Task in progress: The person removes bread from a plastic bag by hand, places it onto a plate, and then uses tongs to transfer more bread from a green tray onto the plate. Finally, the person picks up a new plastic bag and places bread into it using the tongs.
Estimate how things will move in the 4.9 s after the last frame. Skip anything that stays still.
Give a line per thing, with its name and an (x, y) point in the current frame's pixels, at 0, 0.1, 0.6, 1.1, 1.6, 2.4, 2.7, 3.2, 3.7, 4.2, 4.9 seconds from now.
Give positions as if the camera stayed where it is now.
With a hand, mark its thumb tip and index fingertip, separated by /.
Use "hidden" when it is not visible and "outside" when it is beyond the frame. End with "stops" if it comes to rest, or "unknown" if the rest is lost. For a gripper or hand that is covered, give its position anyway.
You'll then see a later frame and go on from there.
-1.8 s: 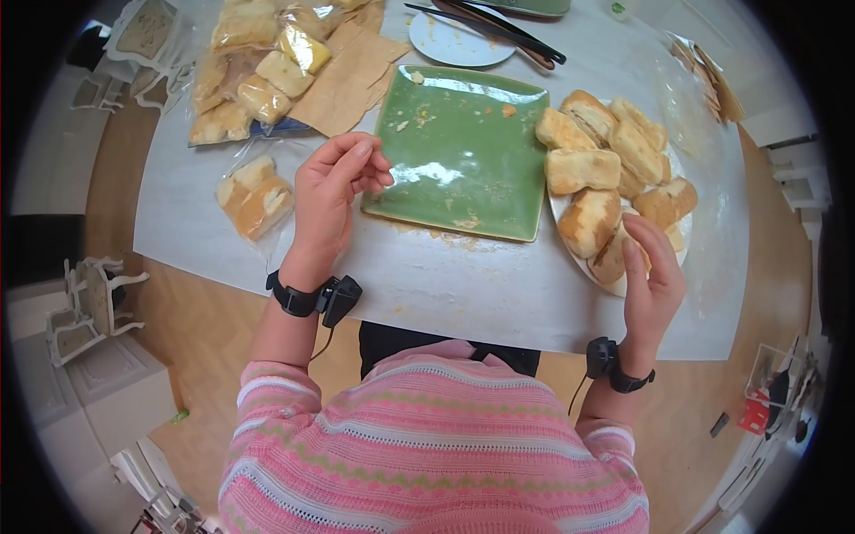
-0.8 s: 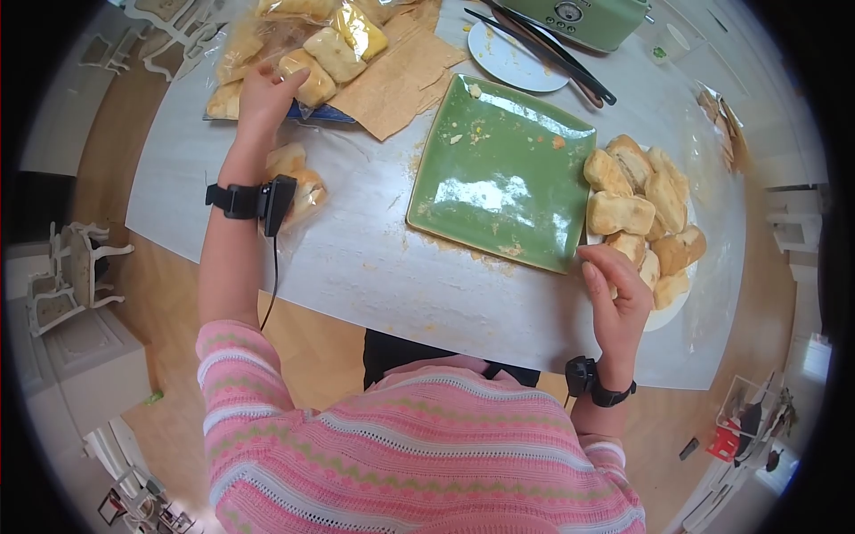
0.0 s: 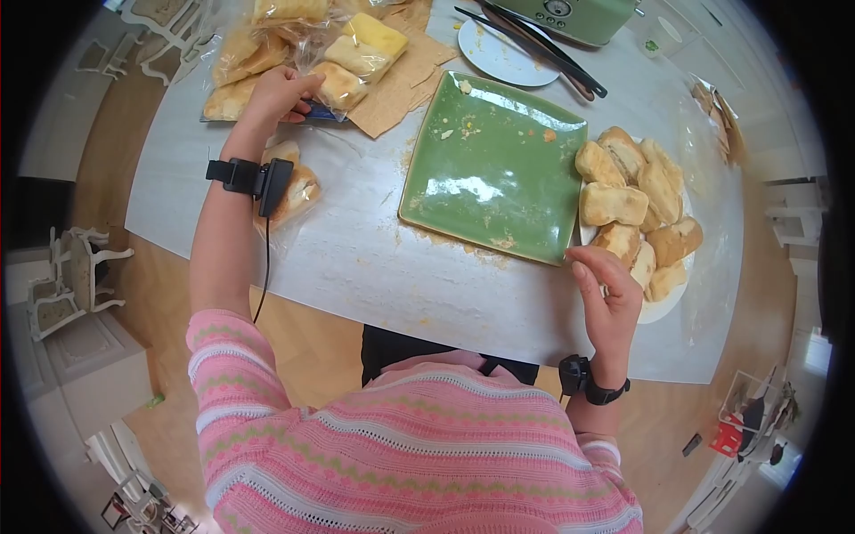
clear zip bag (first): (347, 60) (349, 60) (368, 66) (380, 81) (457, 123) (563, 270) (599, 268) (659, 242) (653, 226) (650, 209) (670, 210)
browned rectangular bread roll: (337, 85) (338, 85) (369, 89) (376, 111) (420, 169) (512, 267) (551, 257) (629, 200) (655, 165) (668, 185) (683, 203)
pale bread roll: (355, 57) (357, 57) (386, 62) (404, 90) (477, 149) (519, 297) (547, 295) (586, 249) (618, 192) (626, 183) (648, 201)
yellow bread piece: (377, 36) (377, 36) (398, 42) (420, 83) (506, 120) (555, 320) (570, 330) (584, 308) (592, 238) (595, 210) (615, 213)
left hand: (322, 76)/(306, 86) (321, 75)/(308, 85) (330, 74)/(329, 83) (340, 71)/(344, 84) (384, 121)/(390, 131) (543, 230)/(519, 223) (566, 211)/(560, 206) (611, 248)/(619, 234) (683, 204)/(668, 177) (691, 180)/(679, 167) (727, 199)/(718, 182)
right hand: (578, 267)/(578, 255) (579, 268)/(579, 256) (581, 275)/(581, 263) (582, 279)/(581, 268) (586, 276)/(595, 248) (604, 281)/(602, 264) (672, 295)/(660, 288) (729, 296)/(721, 292) (705, 265)/(702, 253) (684, 254)/(690, 246) (688, 262)/(700, 251)

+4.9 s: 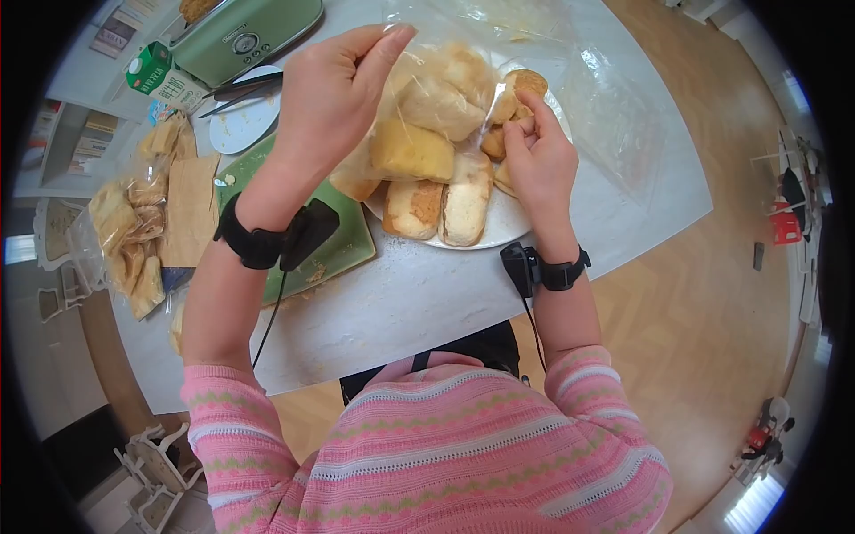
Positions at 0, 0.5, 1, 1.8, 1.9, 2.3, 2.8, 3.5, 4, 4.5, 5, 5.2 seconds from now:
clear zip bag (first): (430, 104) (359, 83) (256, 91) (328, 190) (333, 192) (344, 197) (358, 260) (632, 112) (609, 116) stops
browned rectangular bread roll: (461, 75) (481, 76) stops
clear zip bag (second): (191, 333) (191, 333) (191, 333) (191, 333) (191, 333) (191, 333) (191, 333) (191, 333) (191, 333) (191, 333) (205, 326) (226, 315)
long pale filled bread roll: (183, 324) (183, 324) (183, 324) (183, 324) (183, 324) (183, 324) (183, 324) (183, 324) (183, 324) (183, 324) (188, 324) (206, 317)
golden-brown filled bread roll: (194, 343) (194, 343) (194, 343) (194, 343) (194, 343) (194, 343) (194, 343) (194, 343) (194, 343) (194, 343) (213, 330) (238, 323)
left hand: (403, 39)/(398, 34) outside/(335, 17) (129, 73)/(157, 62) (235, 218)/(240, 210) (237, 226)/(241, 226) (244, 258)/(253, 260) (277, 243)/(284, 240) (286, 265)/(297, 257) (290, 282)/(300, 274) (214, 318)/(213, 307) (179, 335)/(167, 338) (203, 337)/(189, 334)
right hand: (511, 128)/(521, 101) (510, 128)/(515, 103) (514, 120)/(521, 97) (421, 188)/(394, 192) (436, 185)/(410, 194) (417, 214)/(414, 190) (428, 247)/(426, 242) (651, 145)/(641, 141) (632, 147)/(664, 131) (602, 143)/(618, 121) (441, 184)/(458, 126) (330, 262)/(317, 215)

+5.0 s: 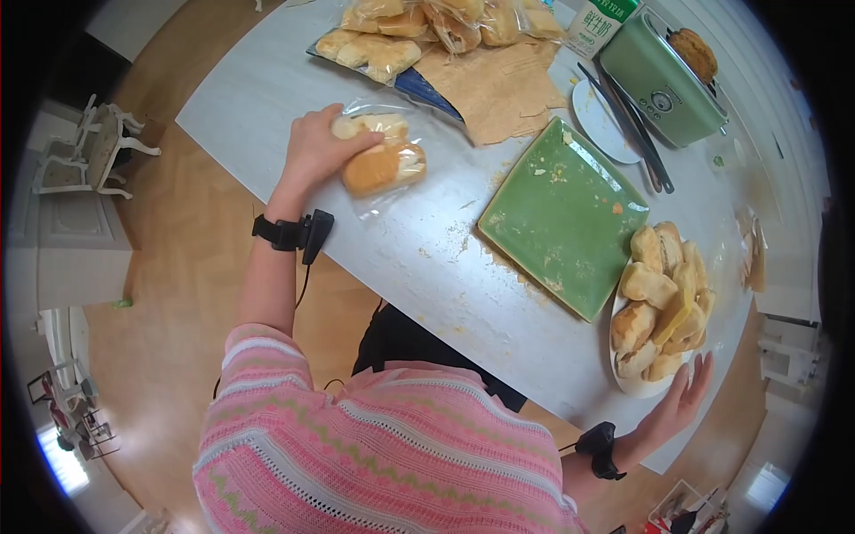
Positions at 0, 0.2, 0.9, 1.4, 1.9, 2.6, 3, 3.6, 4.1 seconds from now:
clear zip bag (second): (379, 155) (415, 180) (427, 188) (484, 186) (603, 234) (692, 299) (702, 286) (706, 288) (695, 287)
long pale filled bread roll: (370, 131) (399, 155) (408, 164) (459, 159) (586, 205) (714, 284) (719, 282) (723, 290) (715, 297)
golden-brown filled bread roll: (385, 170) (419, 201) (434, 208) (485, 218) (590, 280) (680, 310) (690, 290) (693, 295) (682, 298)
left hand: (375, 134)/(337, 108) (397, 172)/(370, 141) (407, 196)/(399, 126) (469, 203)/(458, 106) (549, 228)/(553, 193) (728, 255)/(718, 249) (743, 245)/(726, 245) (747, 258)/(726, 254) (734, 257)/(716, 252)
right hand: (689, 368)/(710, 356) (642, 338)/(667, 316) (511, 228)/(548, 181) (534, 201)/(525, 183) (664, 290)/(653, 266) (702, 368)/(703, 345) (694, 353)/(685, 343) (690, 348)/(679, 338) (688, 346)/(679, 335)

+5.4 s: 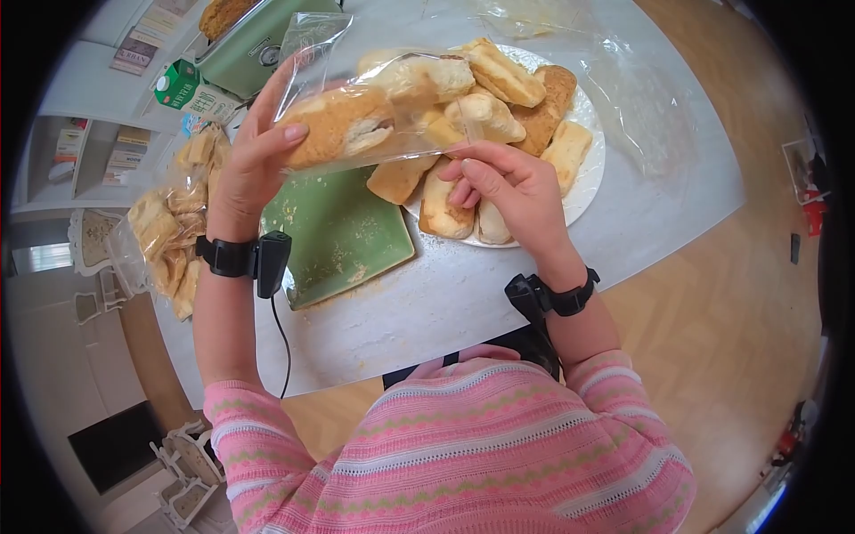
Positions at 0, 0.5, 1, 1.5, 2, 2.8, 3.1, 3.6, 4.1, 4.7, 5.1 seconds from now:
clear zip bag (second): (367, 100) (307, 96) (241, 99) (501, 90) (526, 105) (365, 68) (314, 75) (357, 113) (414, 197) (630, 114) (598, 113)
golden-brown filled bread roll: (334, 127) (294, 128) (211, 138) (482, 108) (520, 127) (519, 137) stops
left hand: (301, 127)/(312, 61) (268, 125)/(277, 53) (177, 153)/(190, 84) (473, 106)/(450, 46) (483, 85)/(470, 71) (276, 25)/(273, 11) (213, 102)/(211, 97) (306, 202)/(287, 191) (289, 246)/(307, 232) (298, 267)/(315, 264) (297, 268)/(313, 266)
right hand: (467, 166)/(450, 151) (466, 166)/(453, 154) (478, 159)/(463, 151) (598, 144)/(576, 126) (581, 141)/(572, 130) (570, 148)/(573, 129) (569, 150)/(573, 131) (460, 238)/(478, 153) (503, 205)/(484, 205) (688, 135)/(681, 134) (645, 116)/(663, 89)

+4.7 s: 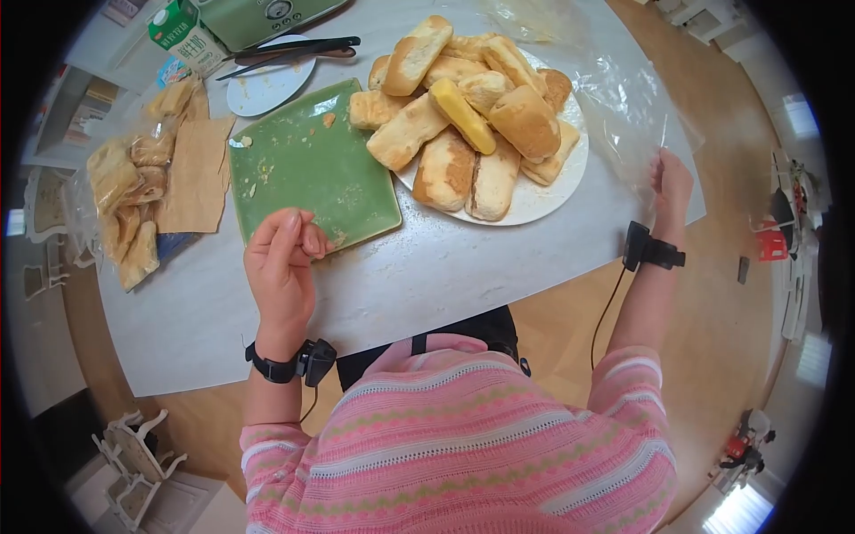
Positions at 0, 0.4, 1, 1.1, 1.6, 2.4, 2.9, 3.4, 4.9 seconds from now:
clear zip bag (third): (111, 174) (111, 174) (111, 174) (111, 174) (114, 185) (160, 179) (306, 245) (353, 180) (353, 80)
golden rectangular bread roll: hidden hidden hidden hidden (103, 202) (127, 251) (244, 289) (272, 208) outside
pale rectangular bread roll: hidden hidden hidden hidden (93, 186) (128, 219) (267, 302) (326, 230) (344, 61)
bread roll with a hole: hidden hidden hidden hidden hidden (126, 191) (300, 305) (377, 249) (351, 127)
left hand: (288, 217)/(307, 216) (283, 221)/(300, 221) (238, 226)/(253, 220) (225, 227)/(237, 218) (107, 229)/(104, 241) (93, 239)/(108, 225) (186, 249)/(213, 254) (216, 250)/(255, 192) (292, 30)/(306, 22)
right hand: (664, 150)/(657, 148) (629, 127)/(649, 107) (611, 132)/(618, 108) (608, 128)/(616, 102) (544, 135)/(544, 107) (441, 188)/(429, 159) (308, 305)/(307, 220) (369, 211)/(380, 168) (507, 176)/(507, 141)

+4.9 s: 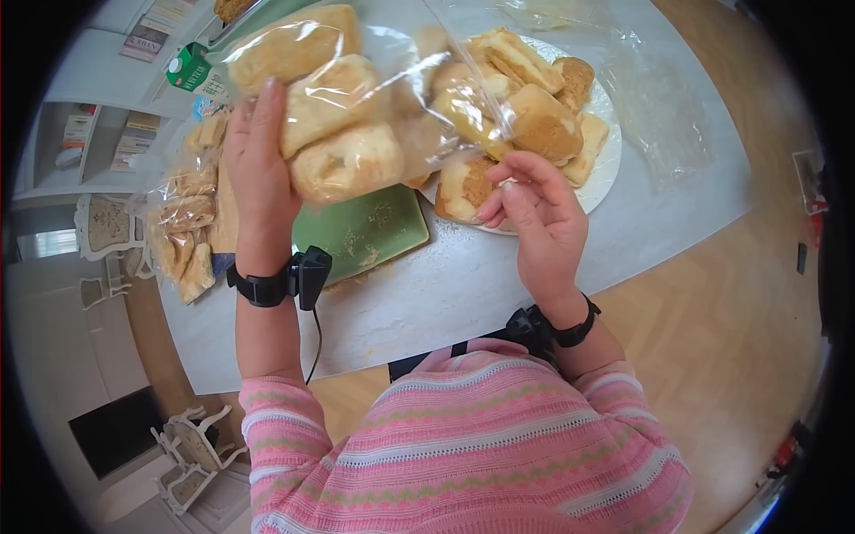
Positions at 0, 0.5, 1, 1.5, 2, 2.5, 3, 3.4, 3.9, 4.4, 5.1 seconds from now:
clear zip bag (third): (361, 104) (422, 110) (404, 90) (394, 90) (357, 100) (359, 152) (384, 144) (403, 134) (412, 127) (444, 123) (435, 95)
golden rectangular bread roll: (294, 48) (431, 55) (448, 43) (456, 51) (456, 51) (456, 51) (456, 51) (456, 51) (456, 51) hidden hidden
pale rectangular bread roll: (327, 101) (398, 106) (400, 87) (394, 83) (357, 91) (358, 142) (404, 131) (423, 124) (425, 86) (455, 57) (456, 31)
bread roll with a hole: (347, 163) (394, 165) (387, 146) (390, 144) (366, 150) (378, 202) (405, 193) (420, 188) (436, 171) (451, 153) (434, 115)
left hand: (268, 88)/(285, 72) (336, 60)/(366, 56) (324, 30)/(354, 20) (296, 39)/(330, 21) (247, 79)/(282, 51) (278, 141)/(296, 110) (344, 145)/(344, 115) (354, 134)/(363, 110) (407, 143)/(381, 104) (436, 114)/(420, 77) (431, 53)/(422, 39)
right hand: (507, 192)/(506, 154) (498, 188)/(511, 136) (490, 164)/(487, 148) (473, 170)/(473, 143) (445, 167)/(442, 134) (454, 191)/(448, 178) (475, 184)/(471, 169) (479, 186)/(485, 160) (483, 172)/(496, 144) (505, 144)/(507, 122) (517, 122)/(538, 83)

